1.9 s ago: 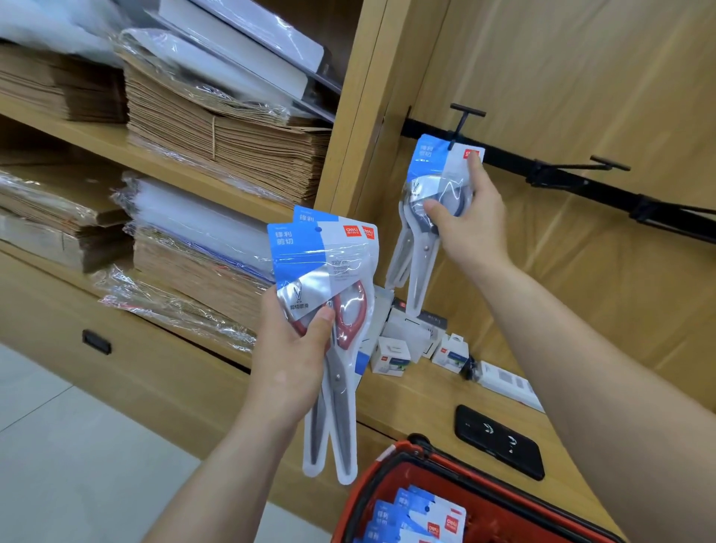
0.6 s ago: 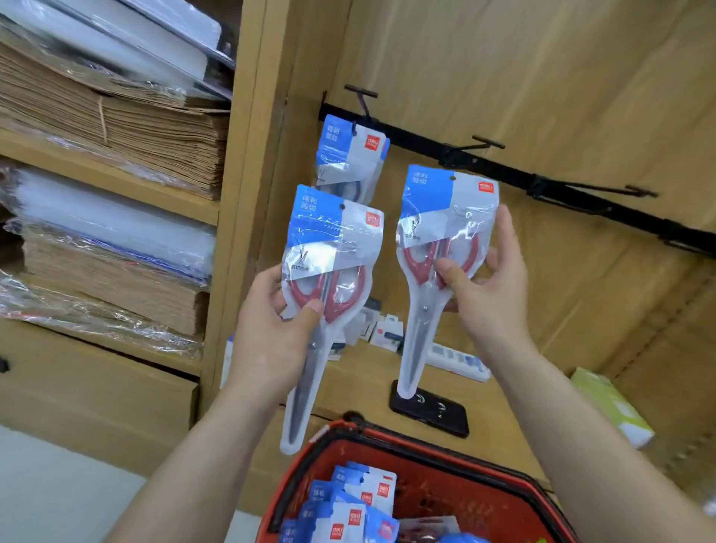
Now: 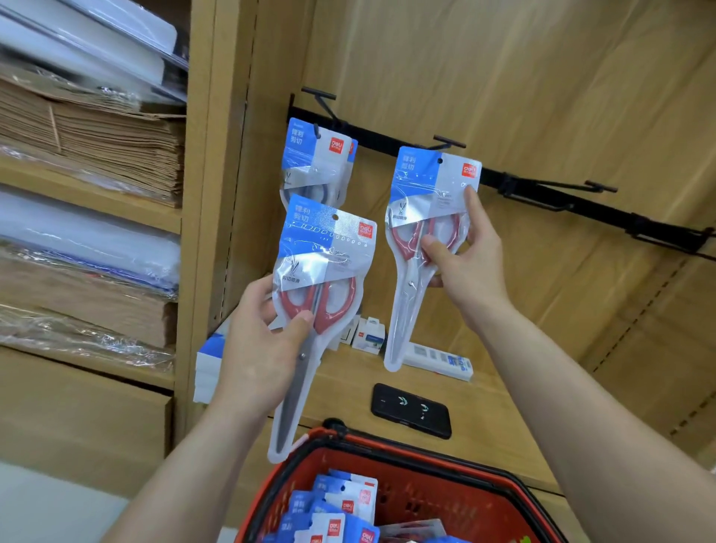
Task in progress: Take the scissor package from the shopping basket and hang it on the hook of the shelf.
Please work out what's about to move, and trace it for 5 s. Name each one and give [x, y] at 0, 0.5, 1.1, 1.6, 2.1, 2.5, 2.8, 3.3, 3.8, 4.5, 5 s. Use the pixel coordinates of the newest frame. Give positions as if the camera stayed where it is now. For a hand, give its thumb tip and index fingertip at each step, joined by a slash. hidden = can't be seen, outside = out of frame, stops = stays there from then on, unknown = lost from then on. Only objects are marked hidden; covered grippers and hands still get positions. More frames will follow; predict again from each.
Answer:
red-handled scissors package: [425, 237] [417, 234] [381, 251] [381, 251] [381, 251] [381, 251] hidden hidden hidden hidden hidden
red-handled scissors package: [317, 302] [312, 301] [325, 307] [393, 288] [425, 234] [419, 237] [390, 235] stops
black scissors package with yellow sticker: hidden hidden hidden hidden hidden hidden outside outside outside [433, 511] [517, 519]
red-handled scissors package: hidden hidden hidden hidden hidden hidden outside outside outside [369, 526] [440, 497]
red-handled scissors package: hidden hidden hidden hidden hidden hidden outside outside outside [402, 519] [462, 515]
left hand: [305, 313]/[294, 278] [303, 308]/[287, 276] [315, 316]/[302, 283] [346, 319]/[340, 288] [336, 319]/[326, 287] [335, 323]/[333, 300] [352, 365]/[343, 346] outside/[302, 501] outside/[307, 526] outside/[330, 489] [452, 491]/[456, 476]
right hand: [423, 238]/[468, 185] [421, 239]/[466, 187] [410, 246]/[425, 211] [405, 272]/[428, 216] [431, 219]/[460, 173] [426, 223]/[455, 180] [401, 275]/[410, 248] outside/[377, 520] outside/[340, 541] [397, 515]/[418, 472] [508, 482]/[502, 466]

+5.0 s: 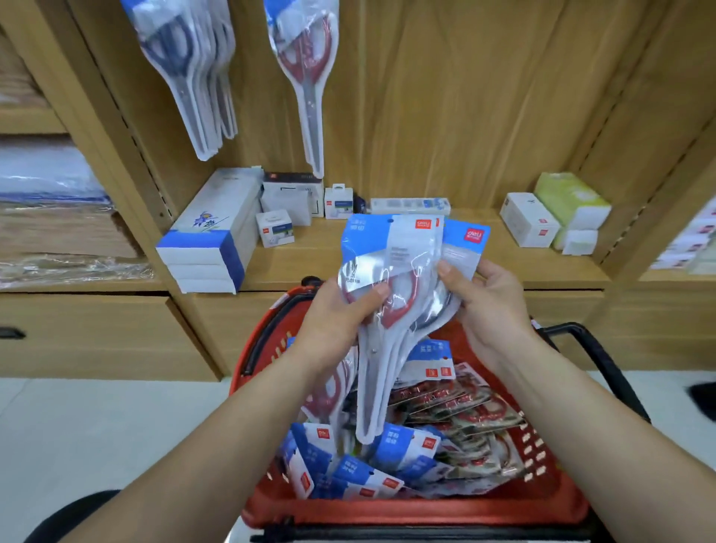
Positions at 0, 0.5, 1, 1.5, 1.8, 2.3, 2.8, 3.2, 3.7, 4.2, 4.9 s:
black scissors package with yellow sticker: [442, 293] [375, 213] [291, 40] [291, 39] [300, 48] [262, 25] [262, 25] [262, 25] [262, 25] [262, 25] hidden
red-handled scissors package: [386, 300] [256, 239] [183, 199] [194, 191] [200, 190] [209, 191] [231, 197] [245, 189] [279, 49] [288, 26] [273, 32]
red-handled scissors package: [405, 308] [272, 239] [198, 198] [209, 192] [216, 192] [226, 197] [218, 206] [214, 205] [224, 208] [218, 203] [220, 197]
left hand: [383, 287]/[389, 277] [255, 223]/[247, 208] [181, 187]/[167, 174] [192, 180]/[177, 167] [200, 180]/[186, 170] [212, 181]/[194, 173] [234, 189]/[218, 183] [232, 189]/[220, 183] [204, 197]/[199, 184] [199, 193]/[190, 179] [199, 185]/[192, 169]
right hand: [438, 269]/[435, 260] [387, 153]/[417, 99] outside outside outside [225, 203]/[230, 179] [243, 200]/[253, 171] [261, 188]/[278, 146] [286, 48]/outside [298, 33]/outside [285, 83]/[291, 53]

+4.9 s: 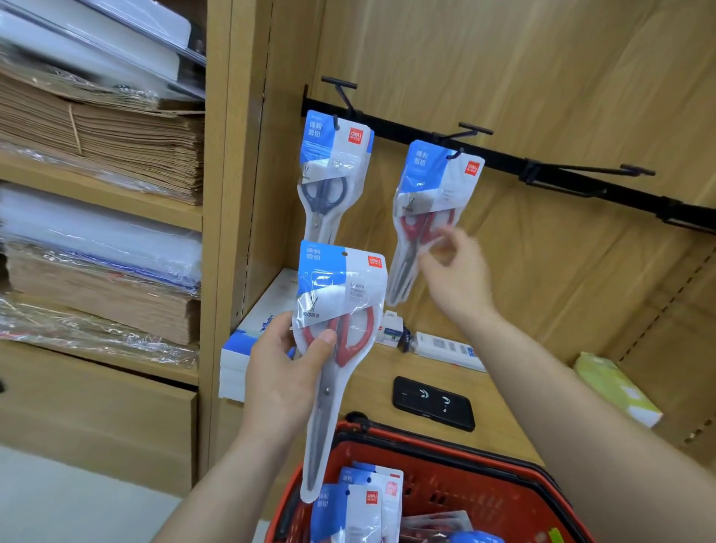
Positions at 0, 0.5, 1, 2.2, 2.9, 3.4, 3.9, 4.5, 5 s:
red-handled scissors package: [336, 338] [370, 344] [443, 274] [422, 219] [430, 225] stops
red-handled scissors package: hidden hidden hidden hidden outside outside outside [444, 456] [417, 433]
red-handled scissors package: hidden hidden hidden hidden hidden [366, 526] [414, 526] [422, 446] [377, 419]
red-handled scissors package: hidden hidden hidden hidden hidden [375, 516] [421, 519] [413, 445] [361, 411]
left hand: [329, 329]/[327, 312] [362, 345]/[359, 328] [350, 327]/[340, 307] [342, 336]/[334, 311] outside/[341, 514] [326, 535]/[330, 509] outside/[358, 485] [445, 407]/[408, 392] [416, 399]/[378, 366]
right hand: [421, 252]/[429, 228] [397, 300]/[397, 290] [479, 211]/[467, 221] [449, 198]/[459, 206] outside outside/[381, 518] [397, 533]/[419, 476] [458, 412]/[490, 375] [417, 393]/[443, 351]

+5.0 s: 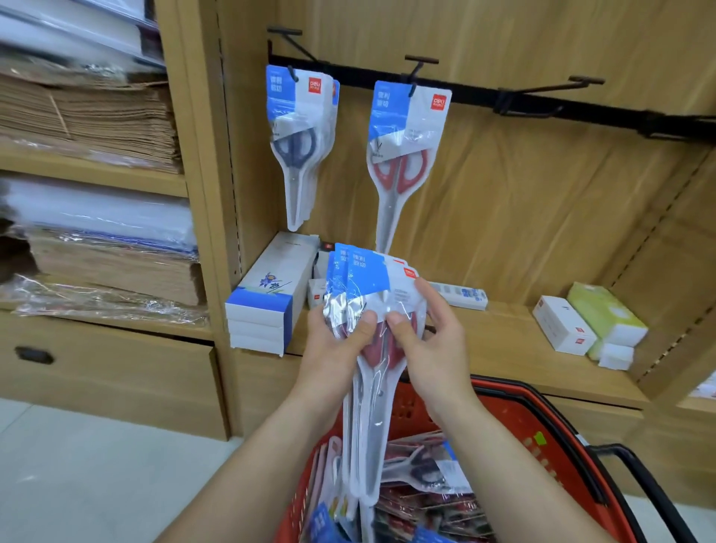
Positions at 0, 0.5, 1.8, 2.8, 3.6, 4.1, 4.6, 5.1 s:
red-handled scissors package: [384, 341] [398, 337] [406, 162] [393, 158] [393, 158] hidden hidden hidden
red-handled scissors package: [352, 336] [351, 330] [313, 280] [348, 288] [411, 168] [407, 165] [367, 163] [367, 163]
red-handled scissors package: [338, 330] [334, 328] [307, 283] [322, 289] [309, 283] [309, 276] [329, 275] [407, 195]
left hand: [380, 313]/[354, 295] [371, 321]/[339, 294] [325, 281]/[294, 253] [349, 284]/[330, 265] [313, 280]/[298, 259] [313, 273]/[292, 248] [329, 283]/[316, 262] [328, 275]/[318, 259]
right hand: [389, 314]/[412, 278] [398, 309]/[429, 266] [406, 145]/[440, 108] [385, 226]/[371, 248] [446, 95]/[435, 124] [444, 104]/[436, 129] [346, 236]/[334, 238] [434, 134]/[432, 135]

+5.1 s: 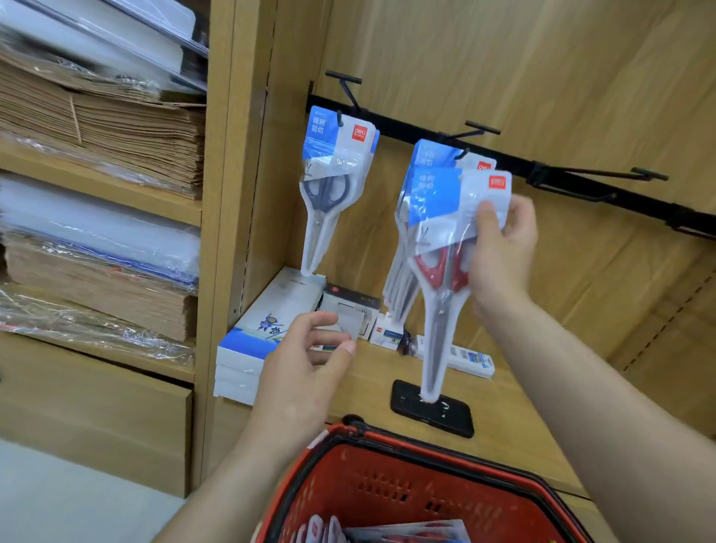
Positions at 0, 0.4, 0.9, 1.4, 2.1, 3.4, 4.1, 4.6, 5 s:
red-handled scissors package: [450, 263] [456, 235] [449, 234] [453, 237] [428, 227] stops
left hand: [349, 341]/[340, 321] [341, 340]/[335, 318] [338, 340]/[332, 319] [336, 341]/[329, 322] [385, 458]/[374, 422] outside outside [402, 503]/[400, 515] [432, 506]/[434, 514]
right hand: [486, 204]/[486, 205] [492, 185]/[499, 170] [492, 182]/[497, 149] [493, 187]/[500, 161] [434, 407]/[437, 386] outside [441, 542]/outside [460, 524]/[454, 530] [466, 507]/[460, 514]

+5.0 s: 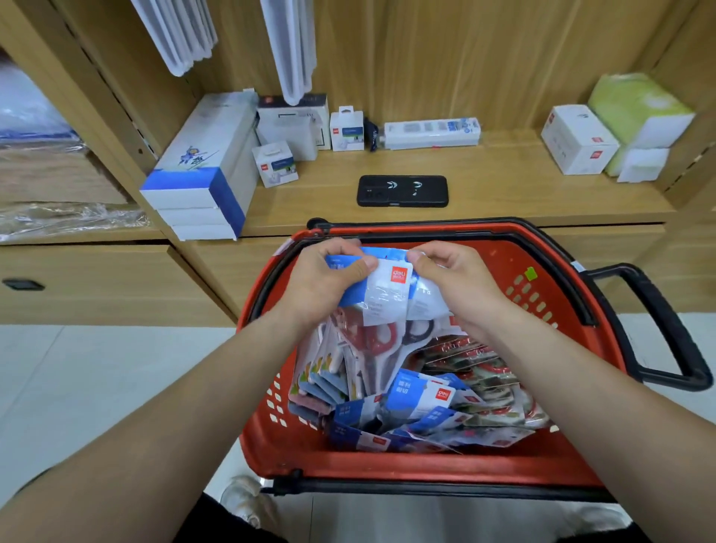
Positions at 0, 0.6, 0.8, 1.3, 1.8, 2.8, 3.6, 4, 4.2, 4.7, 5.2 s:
red-handled scissors package: [369, 319] [369, 303] [365, 288] [376, 251] [352, 243] outside outside outside outside stops
grey-handled scissors package: [420, 319] [413, 281] [410, 261] [333, 216] [302, 218] [72, 154] [138, 124] [138, 126] [132, 118] outside outside
grey-handled scissors package: hidden hidden hidden [321, 200] [288, 202] [9, 131] [85, 105] [79, 113] [69, 117] [58, 126] [32, 121]
left hand: [374, 261]/[369, 265] [361, 229]/[353, 240] [342, 214]/[337, 213] [358, 232]/[356, 218] [354, 233]/[325, 210] [93, 154]/[28, 110] [150, 126]/[104, 85] [148, 123]/[105, 90] [143, 125]/[99, 97] [79, 127]/[50, 112] [59, 124]/[24, 109]
right hand: [410, 254]/[402, 260] [364, 301]/[392, 253] [369, 281]/[380, 245] [379, 223]/[385, 209] [357, 233]/[367, 215] outside outside outside [136, 50]/[151, 46] outside outside

